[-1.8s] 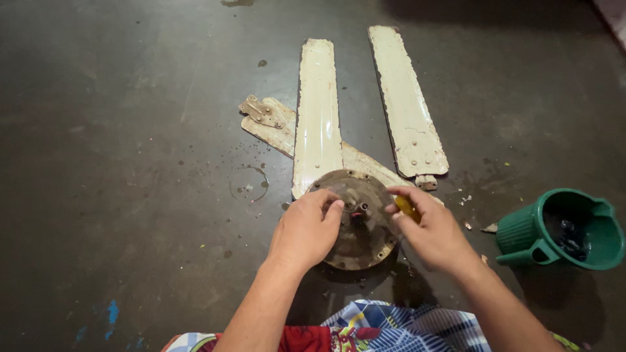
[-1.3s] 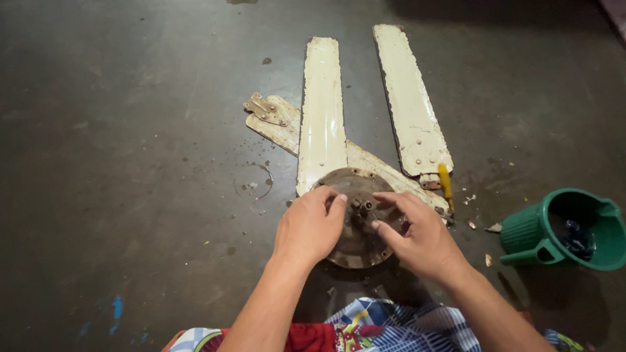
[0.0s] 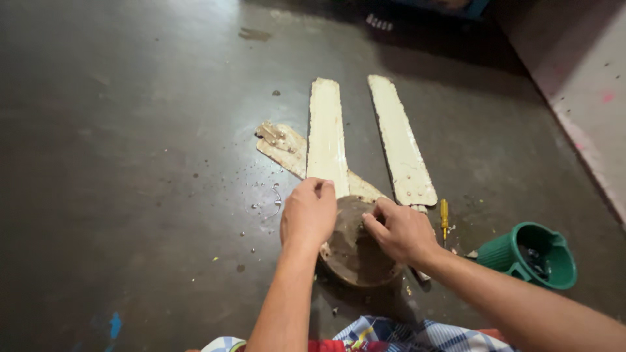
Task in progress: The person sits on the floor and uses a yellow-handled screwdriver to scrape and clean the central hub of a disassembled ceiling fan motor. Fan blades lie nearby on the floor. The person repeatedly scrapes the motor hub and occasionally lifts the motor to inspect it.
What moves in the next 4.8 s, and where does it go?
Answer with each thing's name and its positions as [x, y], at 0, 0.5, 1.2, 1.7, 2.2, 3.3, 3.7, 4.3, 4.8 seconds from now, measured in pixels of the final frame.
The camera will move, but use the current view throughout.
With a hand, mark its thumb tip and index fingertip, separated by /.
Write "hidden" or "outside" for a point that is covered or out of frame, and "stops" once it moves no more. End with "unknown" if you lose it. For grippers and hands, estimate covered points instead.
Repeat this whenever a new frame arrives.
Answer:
round metal ceiling fan motor: [360, 242] [581, 205] hidden hidden hidden outside outside outside [566, 268]
left hand: [328, 183]/[325, 187] [393, 92]/[431, 100] unknown
right hand: [365, 216]/[379, 219] [622, 77]/outside unknown

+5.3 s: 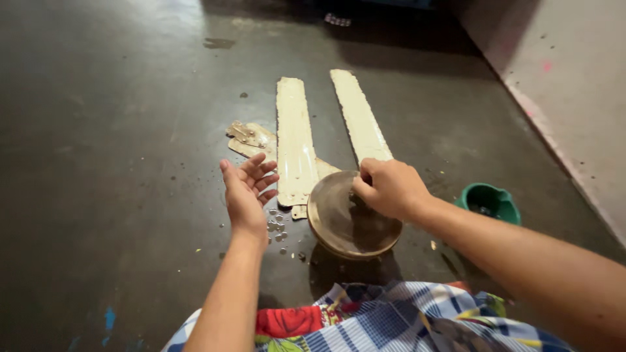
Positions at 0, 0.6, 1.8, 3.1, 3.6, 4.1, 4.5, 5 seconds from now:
round metal ceiling fan motor: [354, 215] [337, 222] [333, 220] [327, 219] stops
left hand: [223, 163]/[264, 157] [220, 152]/[249, 146] [231, 151]/[261, 148] [249, 156]/[277, 161] [267, 167]/[283, 177] [284, 178]/[283, 185] [276, 175]/[281, 183] [293, 181]/[295, 191]
right hand: [356, 182]/[366, 181] [339, 193]/[348, 194] [333, 192]/[343, 193] [410, 186]/[410, 189] [404, 204]/[406, 196] [395, 221]/[401, 209] [394, 222]/[405, 202] [410, 196]/[410, 191]

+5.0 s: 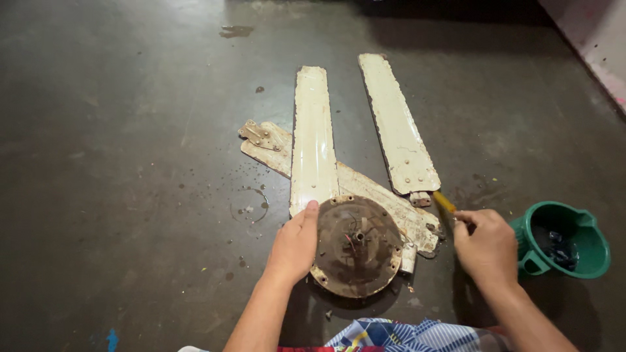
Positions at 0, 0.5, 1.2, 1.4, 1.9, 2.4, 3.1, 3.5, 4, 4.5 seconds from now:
round metal ceiling fan motor: [354, 246] [354, 246] [353, 245] [353, 245] [354, 245] [354, 244] [363, 240] [363, 240] [362, 238] [360, 233]
yellow-handled screwdriver: [448, 205] [459, 183] [428, 231] [398, 268] [382, 290] hidden hidden hidden hidden hidden
left hand: [311, 205]/[316, 211] [311, 208]/[303, 228] [305, 223]/[291, 235] [310, 225]/[298, 238] [329, 233]/[298, 250] [352, 247]/[320, 259] [361, 246]/[304, 249] [363, 245]/[303, 247] [362, 239]/[303, 246] [360, 236]/[302, 241]
right hand: [459, 223]/[459, 215] [475, 198]/[469, 200] [426, 212]/[401, 231] [383, 273]/[381, 272] [382, 290]/[382, 281] [372, 297]/[395, 301] [389, 312]/[397, 312] [391, 305]/[401, 300] [399, 305]/[406, 300] [382, 284]/[402, 300]

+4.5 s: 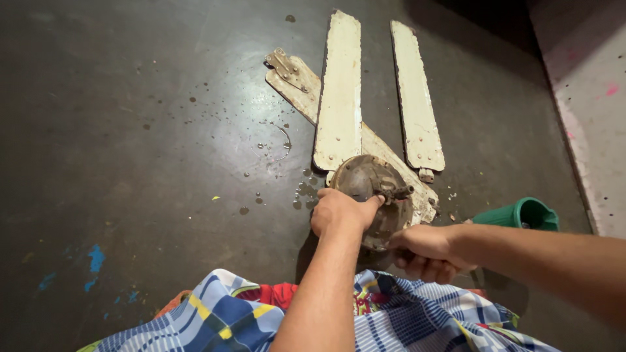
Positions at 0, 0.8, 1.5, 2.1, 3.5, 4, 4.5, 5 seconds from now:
round metal ceiling fan motor: [374, 199] [378, 200] [376, 200] [366, 204] [407, 198] stops
yellow-handled screwdriver: hidden hidden hidden hidden [418, 210] [423, 198] [409, 217] [410, 219]
left hand: [382, 201]/[314, 195] [386, 203]/[317, 194] [386, 197]/[317, 197] [363, 185]/[318, 175] [420, 187]/[436, 182] [368, 158]/[359, 143] [362, 161]/[343, 156] [360, 155]/[344, 154]
right hand: [390, 247]/[411, 262] [397, 266]/[403, 264] [394, 244]/[417, 268] [436, 228]/[433, 251] [423, 217]/[412, 219] [429, 202]/[414, 204] [414, 210]/[401, 221] [414, 211]/[401, 221]

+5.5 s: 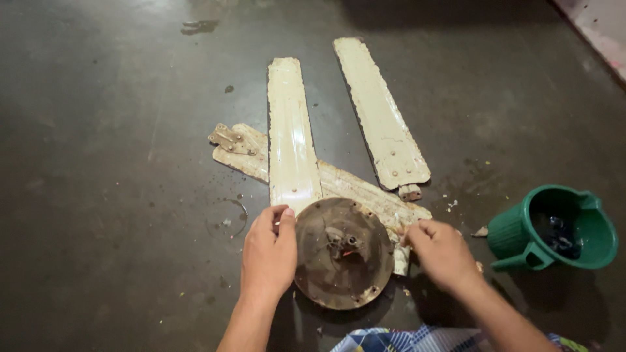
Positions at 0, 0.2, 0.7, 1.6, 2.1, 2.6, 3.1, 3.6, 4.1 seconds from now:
yellow-handled screwdriver: [408, 233] [403, 230] [406, 229] [412, 227] [414, 216] [401, 226] [387, 234] [388, 232] [399, 224]
left hand: [287, 212]/[284, 209] [286, 213]/[283, 210] [287, 214]/[283, 210] [300, 223]/[289, 217] [318, 227]/[314, 218] [330, 230]/[329, 225] [339, 233]/[342, 225] stops
right hand: [412, 230]/[409, 242] [410, 235]/[402, 247] [412, 240]/[405, 249] [414, 236]/[412, 222] [418, 221]/[425, 191] [412, 227]/[414, 202] [392, 243]/[395, 221] [394, 236]/[397, 214] [413, 218]/[414, 201]

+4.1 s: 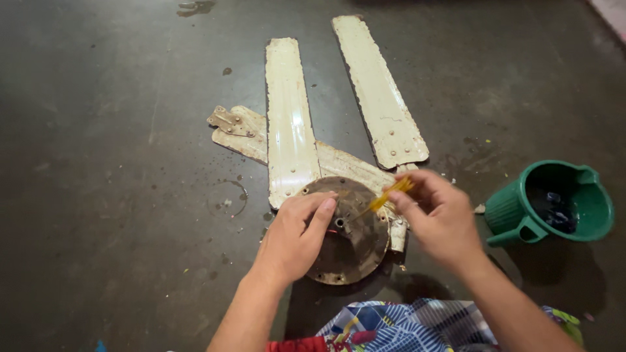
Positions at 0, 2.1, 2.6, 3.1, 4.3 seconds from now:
yellow-handled screwdriver: [385, 198] [398, 235] [400, 230] [414, 210] [398, 194]
right hand: [398, 191]/[400, 175] [426, 219]/[421, 217] [430, 217]/[426, 212] [442, 199]/[439, 195] [409, 193]/[415, 179]

